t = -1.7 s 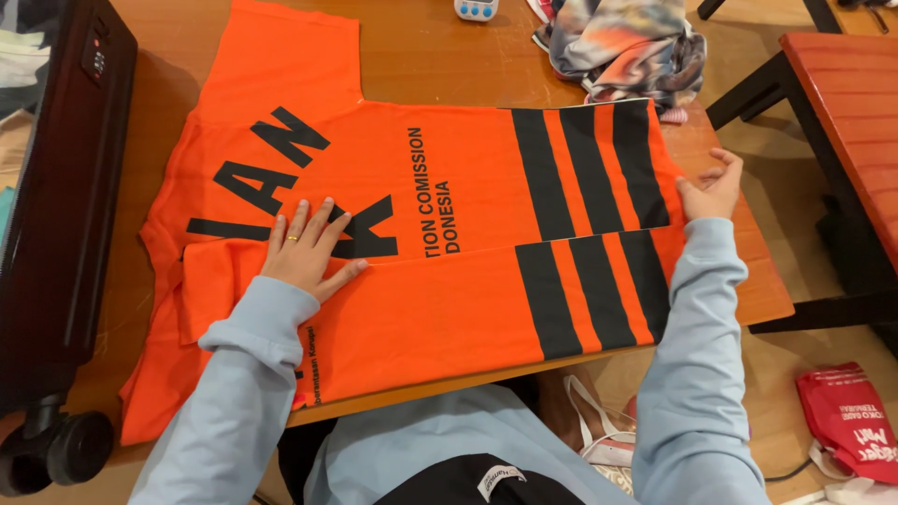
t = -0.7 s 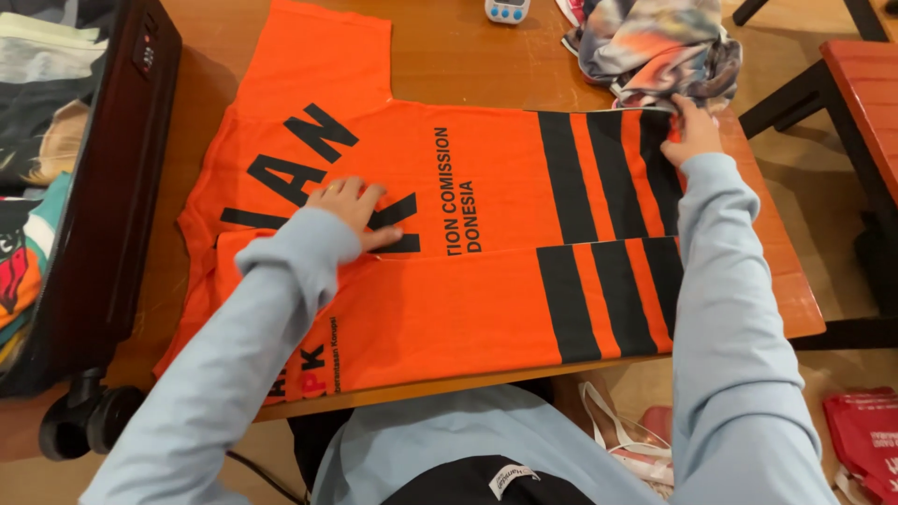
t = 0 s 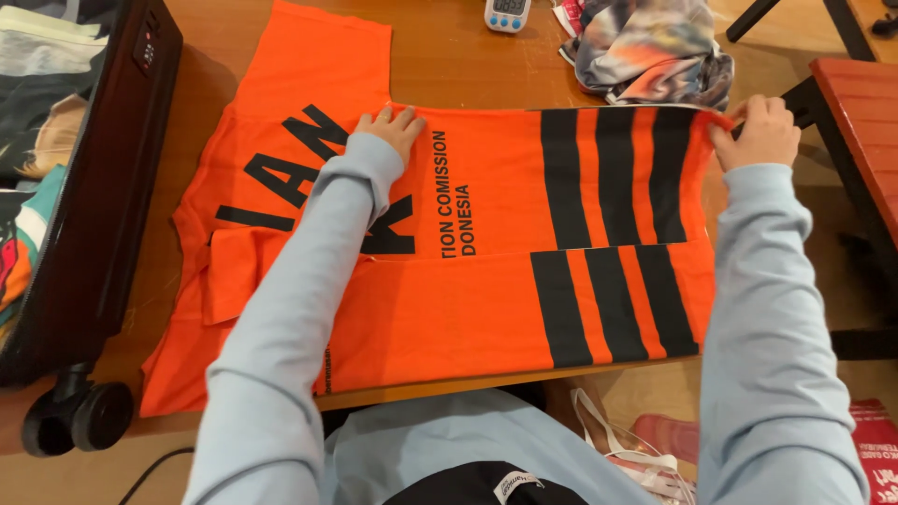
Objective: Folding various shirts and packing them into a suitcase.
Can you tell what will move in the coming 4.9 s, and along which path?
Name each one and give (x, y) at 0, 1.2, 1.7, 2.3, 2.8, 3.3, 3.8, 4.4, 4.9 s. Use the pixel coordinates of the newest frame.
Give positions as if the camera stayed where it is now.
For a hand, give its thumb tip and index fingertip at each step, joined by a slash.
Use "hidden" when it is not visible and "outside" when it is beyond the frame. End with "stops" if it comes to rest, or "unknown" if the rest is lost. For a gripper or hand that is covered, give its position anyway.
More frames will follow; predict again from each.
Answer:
orange T-shirt with black stripes: (446, 244) (441, 245) (449, 247) (454, 251) (462, 252) stops
left hand: (404, 141)/(419, 117) (298, 276)/(271, 215) (290, 348)/(262, 287) (241, 293)/(215, 280) (264, 282)/(242, 274) (258, 289)/(256, 266) (235, 358)/(216, 311) (254, 382)/(223, 342) (307, 320)/(272, 279)
right hand: (705, 135)/(727, 126) (730, 259)/(738, 237) (674, 297)/(701, 268) (563, 295)/(560, 254) (327, 307)/(309, 288) (327, 304)/(324, 293) (368, 334)/(363, 324) (386, 346)/(380, 332) (365, 381)/(328, 340)

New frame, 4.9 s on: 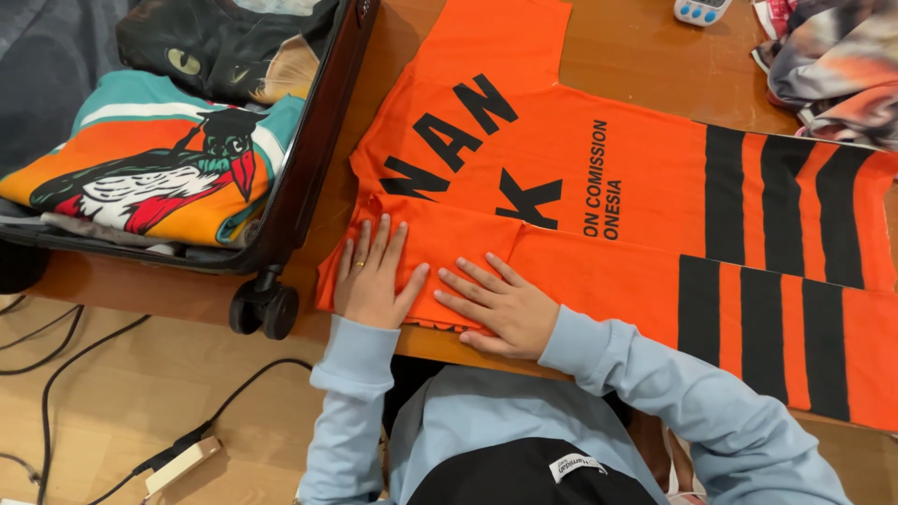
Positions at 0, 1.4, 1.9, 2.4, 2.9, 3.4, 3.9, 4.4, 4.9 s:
orange T-shirt with black stripes: (586, 231) (584, 231) (583, 232) (585, 231) (582, 230) (580, 232) (571, 241) stops
left hand: (421, 269)/(400, 225) (385, 220)/(373, 193) (410, 258)/(392, 212) (390, 244)/(370, 209) (368, 245)/(371, 211) (377, 249)/(362, 211) (427, 306)/(406, 250) (412, 325)/(395, 262) (505, 197)/(501, 145)
right hand: (463, 338)/(438, 292) (461, 336)/(437, 292) (465, 331)/(461, 298) (472, 328)/(473, 317) (468, 309)/(463, 250) (475, 324)/(473, 251) (703, 309)/(729, 258) (828, 348)/(878, 331) (856, 178)/(879, 154)

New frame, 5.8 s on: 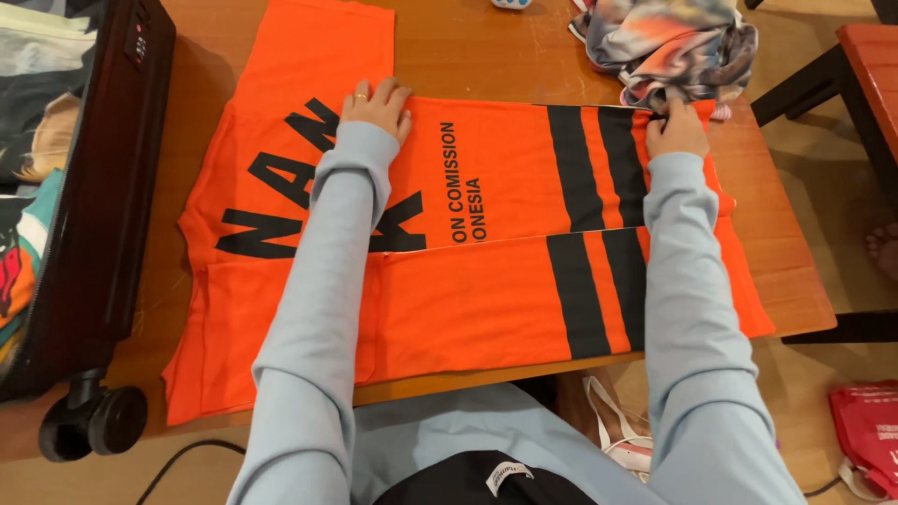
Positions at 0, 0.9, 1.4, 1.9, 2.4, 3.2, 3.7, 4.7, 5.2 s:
orange T-shirt with black stripes: (460, 238) (467, 269) (473, 277) stops
left hand: (405, 114)/(406, 86) (327, 232)/(298, 211) (297, 229)/(279, 221) (301, 244)/(302, 235) (308, 261)/(307, 235) (320, 263)/(312, 245) (311, 239)/(302, 221) (304, 236)/(307, 207) (277, 306)/(313, 265)
right hand: (659, 121)/(664, 108) (688, 181)/(697, 171) (746, 174)/(741, 177) (729, 175)/(730, 185) (713, 177)/(727, 182) (693, 211)/(700, 185) (701, 194)/(719, 185) (731, 172)/(739, 168) (741, 214)/(747, 213)

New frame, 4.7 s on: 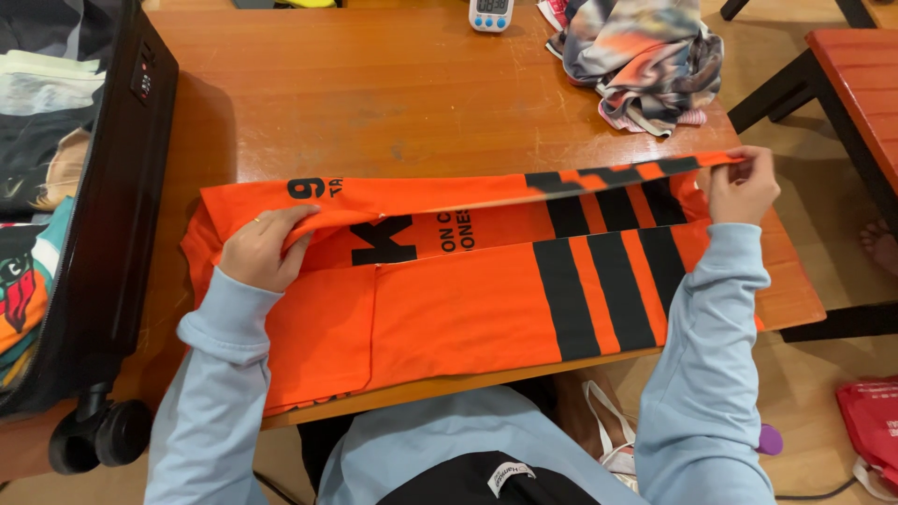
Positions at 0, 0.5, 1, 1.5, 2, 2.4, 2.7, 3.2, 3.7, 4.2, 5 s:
orange T-shirt with black stripes: (467, 272) (469, 277) (468, 281) (471, 279) (474, 279) (495, 270) (507, 267) stops
left hand: (306, 236)/(309, 208) (282, 304)/(316, 263) (314, 368)/(324, 330) (309, 347)/(328, 326) (327, 359)/(336, 325) (308, 319)/(296, 269) (296, 300)/(293, 273) (296, 335)/(282, 300) (268, 351)/(278, 314) (280, 346)/(291, 319) (299, 325)/(290, 313)
right hand: (715, 162)/(723, 158) (728, 203)/(733, 201) (710, 193)/(715, 185) (708, 165)/(720, 169) (710, 159)/(717, 160) (722, 157)/(730, 158) (702, 147)/(705, 136) (425, 325)/(388, 319) (421, 345)/(410, 343) (408, 342)/(397, 326) (426, 264)/(411, 257)

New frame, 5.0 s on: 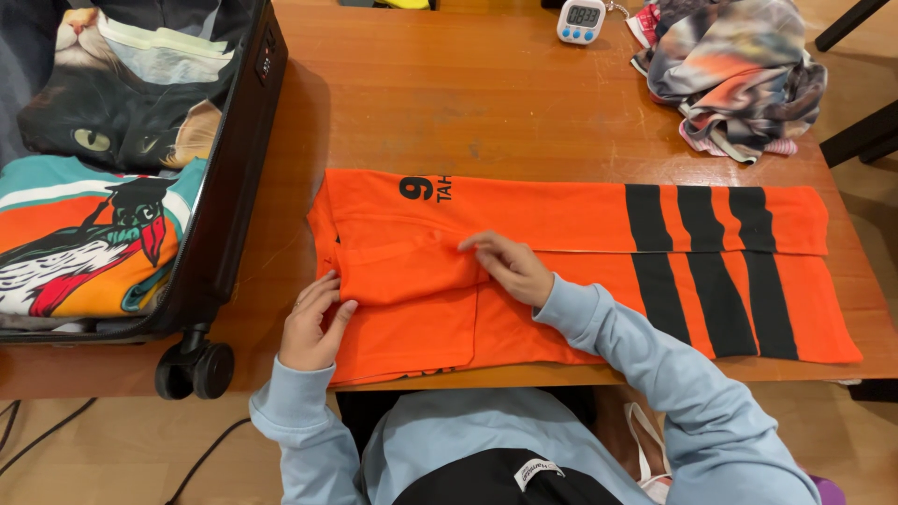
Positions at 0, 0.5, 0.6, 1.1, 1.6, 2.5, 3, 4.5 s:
left hand: (353, 306)/(346, 294) (344, 273)/(337, 261) (347, 247)/(339, 238) (363, 228)/(355, 204) (346, 234)/(356, 228) (355, 225)/(355, 187) (346, 232)/(356, 197) (401, 268)/(410, 224)
right hand: (478, 263)/(465, 254) (480, 269)/(461, 250) (483, 261)/(469, 232) (470, 260)/(469, 202) (468, 256)/(468, 206) (468, 257)/(467, 208) (468, 257)/(471, 202) (463, 272)/(445, 233)

